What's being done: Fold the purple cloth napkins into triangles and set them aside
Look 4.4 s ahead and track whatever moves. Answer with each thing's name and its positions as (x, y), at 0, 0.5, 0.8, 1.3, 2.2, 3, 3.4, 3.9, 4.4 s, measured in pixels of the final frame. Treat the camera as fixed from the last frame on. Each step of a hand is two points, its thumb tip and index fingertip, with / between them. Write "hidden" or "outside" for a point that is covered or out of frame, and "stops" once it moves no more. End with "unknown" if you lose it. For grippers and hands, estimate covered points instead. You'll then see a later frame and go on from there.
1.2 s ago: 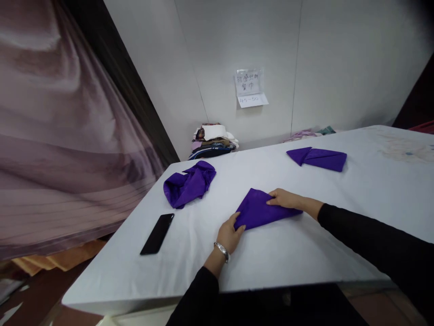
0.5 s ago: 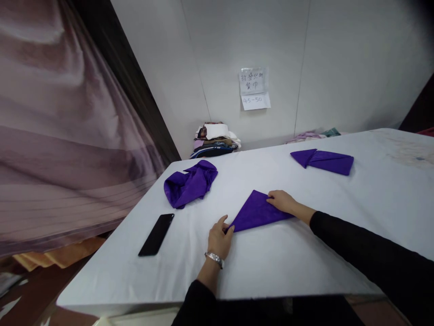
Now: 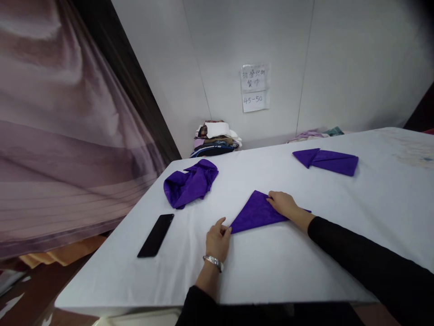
left hand: (228, 228)/(226, 218) (228, 228)/(227, 219) (227, 228)/(227, 220) (238, 220)/(237, 211) (262, 216)/(257, 201) unknown
right hand: (268, 199)/(270, 201) (269, 198)/(271, 201) (268, 198)/(271, 200) (269, 197)/(270, 196) (256, 217)/(250, 202) (300, 204)/(295, 198) (304, 211)/(303, 209) (304, 213)/(305, 213) (305, 211)/(301, 209)

